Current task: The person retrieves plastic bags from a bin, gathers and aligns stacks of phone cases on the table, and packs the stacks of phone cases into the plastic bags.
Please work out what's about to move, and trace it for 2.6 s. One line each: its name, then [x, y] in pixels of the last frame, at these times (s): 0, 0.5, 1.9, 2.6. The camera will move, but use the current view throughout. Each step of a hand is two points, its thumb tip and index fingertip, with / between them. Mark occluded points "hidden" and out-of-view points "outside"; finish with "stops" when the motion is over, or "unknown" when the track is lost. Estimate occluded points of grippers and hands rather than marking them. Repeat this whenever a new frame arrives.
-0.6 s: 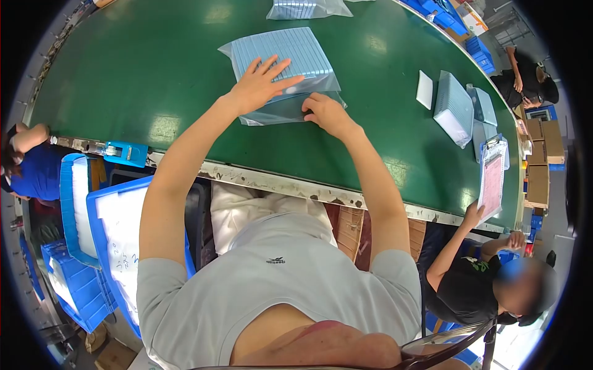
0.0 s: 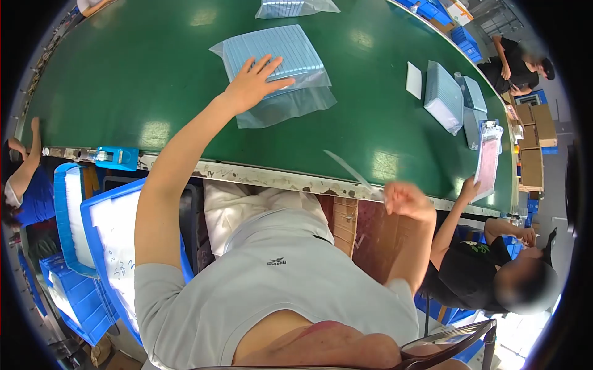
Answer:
clear plastic bag of light blue phone cases: [274, 72] [280, 71] [278, 60] [278, 60]
left hand: [262, 85]/[291, 79] [264, 104]/[278, 94] [231, 88]/[224, 76] [317, 197]/[347, 192]
right hand: [389, 208]/[389, 204] [357, 112]/[344, 97] [339, 76]/[348, 69] [333, 237]/[333, 235]

